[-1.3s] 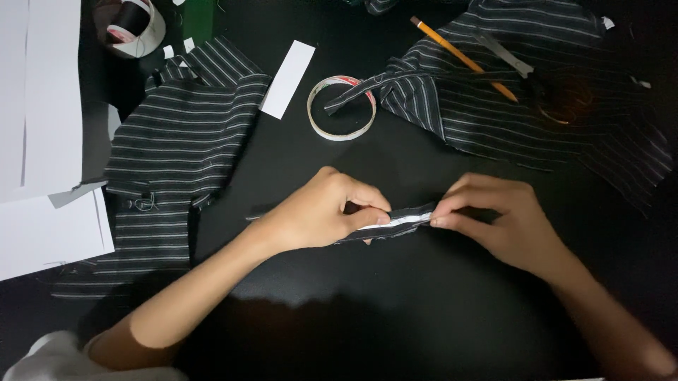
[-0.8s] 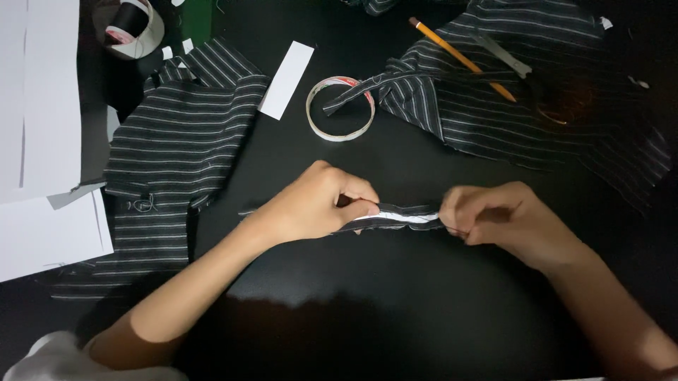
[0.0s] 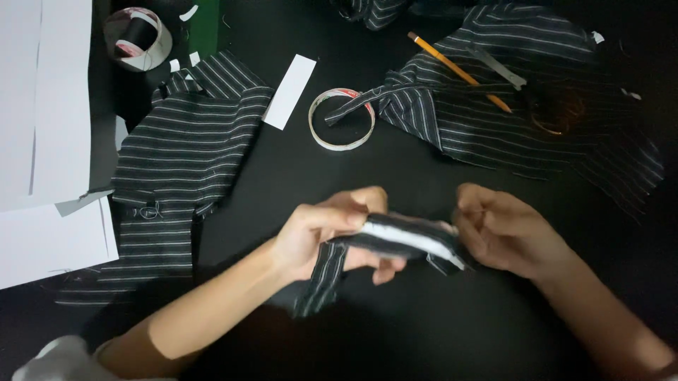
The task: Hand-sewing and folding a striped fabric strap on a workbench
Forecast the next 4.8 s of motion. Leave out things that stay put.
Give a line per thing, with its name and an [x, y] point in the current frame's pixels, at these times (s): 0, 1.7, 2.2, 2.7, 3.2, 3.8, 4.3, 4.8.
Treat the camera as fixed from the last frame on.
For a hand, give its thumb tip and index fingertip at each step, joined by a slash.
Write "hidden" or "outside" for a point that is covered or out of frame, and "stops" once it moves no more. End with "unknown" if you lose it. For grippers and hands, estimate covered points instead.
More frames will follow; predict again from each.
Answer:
striped fabric strap with white lining: [371, 230] [358, 201] [371, 202] [390, 220] [394, 226] [394, 224] [390, 222] [391, 219]
sewing needle: hidden hidden [433, 239] [432, 230] [431, 222] [418, 241] hidden hidden
left hand: [364, 222]/[364, 233] [351, 197]/[354, 204] [376, 204]/[374, 206] [383, 219]/[372, 218] [383, 214]/[382, 220] [388, 219]/[381, 220] [381, 224]/[380, 219] [379, 220]/[379, 217]
right hand: [480, 216]/[478, 219] [598, 114]/[594, 113] [441, 229]/[440, 236] [441, 221]/[438, 219] [442, 223]/[439, 219] [431, 240]/[425, 237] unknown

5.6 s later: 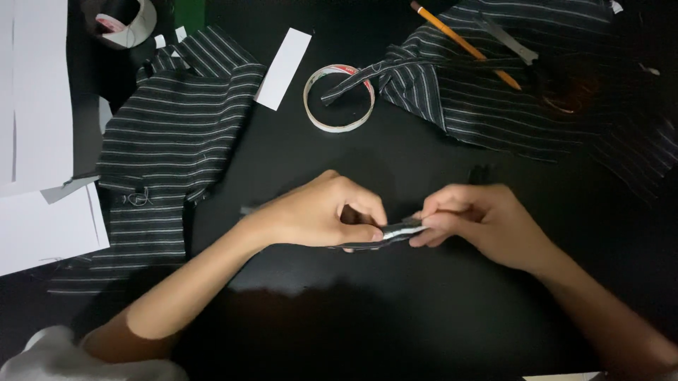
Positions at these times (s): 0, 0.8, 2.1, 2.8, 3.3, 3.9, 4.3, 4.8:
striped fabric strap with white lining: [390, 234] [389, 210] [404, 197] [403, 202] [397, 215] [393, 202] [397, 227] [400, 230]
sewing needle: hidden hidden [429, 212] [418, 214] [401, 225] [405, 199] [401, 226] [399, 229]
left hand: [379, 235]/[384, 238] [385, 199]/[386, 221] [391, 193]/[375, 207] [393, 207]/[364, 224] [389, 220]/[374, 229] [382, 196]/[387, 196] [395, 226]/[395, 230] [398, 225]/[403, 221]
right hand: [428, 222]/[421, 219] [435, 199]/[433, 193] [455, 213]/[448, 198] [438, 217]/[429, 211] [418, 221]/[405, 218] [420, 202]/[415, 189] [415, 214]/[406, 210] [440, 208]/[433, 186]

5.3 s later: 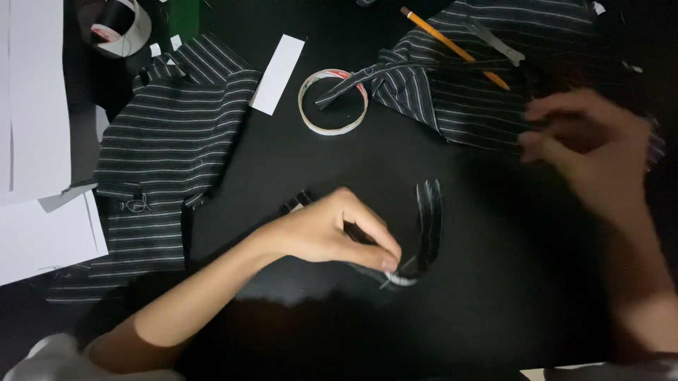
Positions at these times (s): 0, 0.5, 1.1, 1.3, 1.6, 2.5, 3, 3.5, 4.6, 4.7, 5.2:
striped fabric strap with white lining: [392, 276] [389, 313] [385, 205] [387, 205] [387, 185] [360, 173] [367, 158] [361, 163] [390, 212] [390, 199] [382, 212]
sewing needle: [394, 275] hidden hidden hidden hidden hidden [390, 126] hidden [400, 187] [406, 172] hidden
left hand: [392, 269]/[401, 266] [392, 298]/[398, 299] [393, 195]/[396, 200] [391, 194]/[393, 198] [388, 178]/[388, 183] [354, 172]/[358, 171] [360, 159]/[363, 161] [357, 156]/[358, 166] [392, 199]/[384, 225] [389, 194]/[394, 230] [366, 213]/[376, 219]
right hand: [524, 139]/[529, 111] [482, 158]/[499, 86] [399, 187]/[399, 193] [396, 191]/[393, 194] [391, 175]/[392, 173] [499, 116]/[495, 123] [383, 155]/[373, 138] [532, 110]/[528, 113] [414, 193]/[405, 201] [416, 182]/[408, 191] [402, 209]/[397, 220]

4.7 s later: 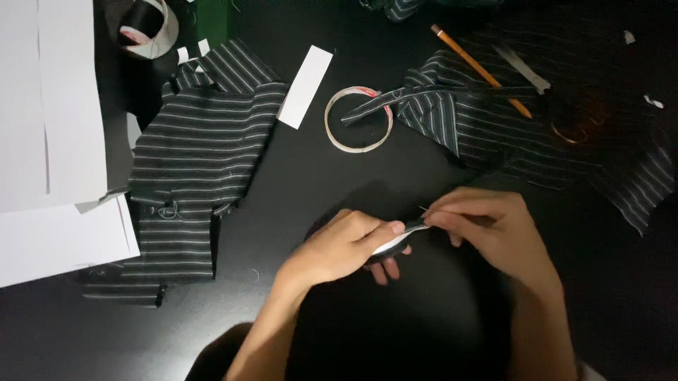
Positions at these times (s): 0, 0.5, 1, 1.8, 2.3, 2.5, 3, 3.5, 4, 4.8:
striped fabric strap with white lining: [406, 232] [396, 240] [387, 234] [390, 244] [389, 236] [390, 229] [377, 209] [387, 220] [387, 230] [370, 213]
sewing needle: [424, 208] hidden hidden hidden hidden hidden [383, 218] [393, 215] [399, 218] hidden
left hand: [406, 229]/[407, 259] [382, 241]/[390, 245] [380, 238]/[383, 247] [374, 243]/[380, 248] [380, 242]/[374, 250] [382, 237]/[371, 252] [371, 213]/[378, 211] [376, 227]/[387, 224] [373, 231]/[385, 226] [357, 218]/[359, 210]
right hand: [432, 220]/[424, 226] [416, 239]/[410, 248] [406, 234]/[400, 242] [404, 250]/[415, 265] [402, 236]/[412, 253] [398, 230]/[406, 250] [390, 227]/[389, 236] [398, 228]/[401, 236] [421, 210]/[419, 200] [599, 167]/[626, 130]

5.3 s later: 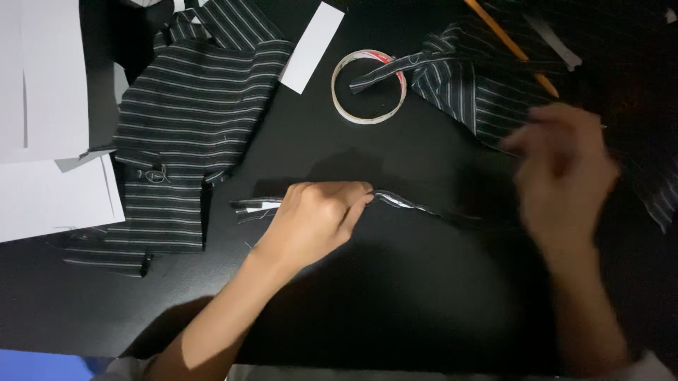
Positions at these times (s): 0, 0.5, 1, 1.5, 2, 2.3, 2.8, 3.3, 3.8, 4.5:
striped fabric strap with white lining: [378, 195] [390, 199] [397, 200] [399, 196] [399, 190] [402, 190] [405, 193] [402, 197] [401, 202] [398, 226]
left hand: [364, 196]/[364, 196] [388, 210]/[388, 183] [376, 197]/[383, 196] [383, 193]/[382, 199] [380, 184]/[365, 196] [386, 192]/[380, 190] [391, 197]/[386, 198] [384, 193]/[382, 203] [383, 201]/[382, 207] [392, 217]/[387, 222]
right hand: [540, 137]/[549, 115] [416, 198]/[412, 192] [414, 200]/[413, 194] [418, 195]/[414, 182] [427, 187]/[419, 180] [430, 194]/[424, 186] [432, 194]/[427, 187] [429, 201]/[424, 193] [425, 201]/[418, 190] [413, 219]/[398, 217]

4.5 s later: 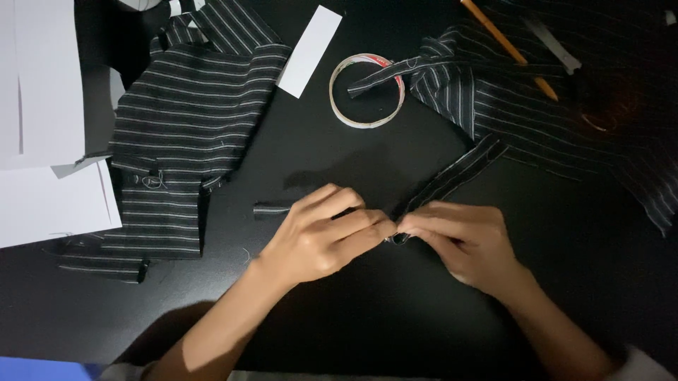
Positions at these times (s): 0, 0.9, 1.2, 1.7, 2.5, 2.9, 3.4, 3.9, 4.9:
striped fabric strap with white lining: [396, 234] [392, 209] [398, 216] [397, 216] [381, 200] [368, 190] [375, 198] [399, 232] [399, 237]
sewing needle: hidden [386, 209] [384, 225] hidden hidden hidden hidden hidden hidden
left hand: [390, 226]/[385, 231] [380, 209]/[383, 212] [383, 210]/[384, 216] [388, 216]/[387, 219] [366, 202]/[369, 200] [353, 193]/[357, 190] [364, 198]/[365, 205] [390, 229]/[391, 225] [383, 230]/[383, 231]
right hand: [411, 226]/[397, 224] [392, 223]/[397, 196] [395, 224]/[385, 227] [401, 212]/[394, 216] [574, 147]/[564, 158] [659, 113]/outside [589, 126]/[605, 108] [411, 242]/[410, 243] [418, 244]/[423, 251]

